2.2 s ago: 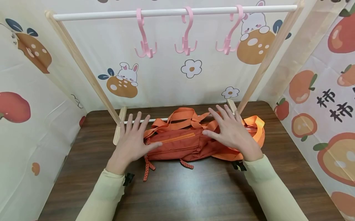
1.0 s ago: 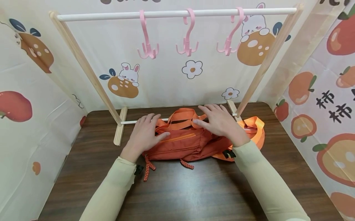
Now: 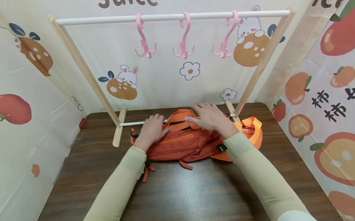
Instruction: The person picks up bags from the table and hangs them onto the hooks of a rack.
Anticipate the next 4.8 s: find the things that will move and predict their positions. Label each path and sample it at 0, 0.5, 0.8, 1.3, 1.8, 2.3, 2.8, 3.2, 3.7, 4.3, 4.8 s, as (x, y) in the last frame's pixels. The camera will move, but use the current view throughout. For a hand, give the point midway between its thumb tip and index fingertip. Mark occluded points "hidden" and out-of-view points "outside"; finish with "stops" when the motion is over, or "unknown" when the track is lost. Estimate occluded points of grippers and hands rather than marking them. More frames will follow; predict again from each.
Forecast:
rust-red waist bag with orange strap: (174, 143) (174, 144) (174, 143) (174, 144) (173, 145) (172, 146) (172, 147) (169, 147) (168, 147) (165, 143) (164, 136)
left hand: (167, 126) (165, 126) (162, 124) (159, 119) (154, 114) (150, 107) (145, 101) (138, 96) (126, 92) (121, 85) (120, 84)

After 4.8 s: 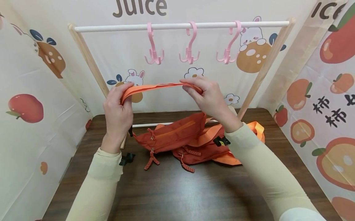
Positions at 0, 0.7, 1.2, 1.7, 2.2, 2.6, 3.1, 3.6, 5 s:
rust-red waist bag with orange strap: (171, 134) (169, 128) (168, 120) (168, 116) (167, 115) (167, 114) (163, 115) (159, 115) (158, 114)
left hand: (130, 86) (129, 73) (127, 61) (126, 52) (128, 49) (131, 53) (130, 58) (129, 63) (131, 88)
right hand: (181, 84) (180, 71) (180, 60) (179, 53) (176, 53) (177, 57) (173, 60) (172, 65) (171, 80)

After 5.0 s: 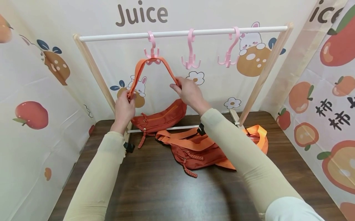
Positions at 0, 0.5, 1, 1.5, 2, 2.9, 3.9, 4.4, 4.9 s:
left hand: (133, 93) (135, 95) (136, 97) (135, 98) (135, 101) (160, 120) (173, 134) (172, 129) (172, 129)
right hand: (172, 84) (173, 83) (177, 83) (182, 84) (186, 89) (200, 115) (204, 142) (203, 142) (200, 138)

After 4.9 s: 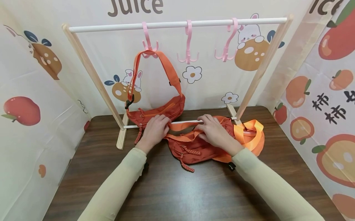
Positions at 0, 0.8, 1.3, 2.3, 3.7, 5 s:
rust-red waist bag with orange strap: (198, 147) (198, 146) (198, 147) (199, 147) (191, 144) (186, 127)
left hand: (169, 124) (173, 127) (183, 120) (174, 110) (165, 103) (164, 75)
right hand: (196, 133) (194, 117) (194, 111) (200, 106) (206, 101) (202, 72)

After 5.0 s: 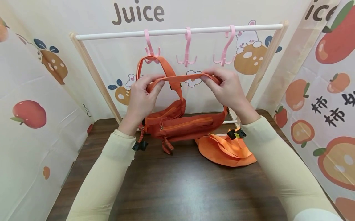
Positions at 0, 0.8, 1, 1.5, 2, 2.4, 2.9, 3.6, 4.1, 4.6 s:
rust-red waist bag with orange strap: (185, 128) (185, 116) (185, 114) (185, 111) (184, 111) (184, 112) (183, 113) (182, 115) stops
left hand: (165, 79) (171, 61) (171, 58) (173, 57) (174, 59) (172, 61) (168, 65) (161, 77) (164, 86) (165, 92)
right hand: (201, 76) (198, 53) (200, 49) (201, 44) (200, 47) (198, 51) (197, 53) (199, 59) (199, 66) (198, 72)

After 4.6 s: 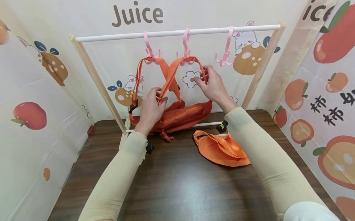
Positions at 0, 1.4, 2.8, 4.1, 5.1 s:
left hand: (164, 93) (159, 102) (163, 120) (186, 135) (201, 141)
right hand: (197, 72) (206, 89) (217, 117) (218, 144) (216, 145)

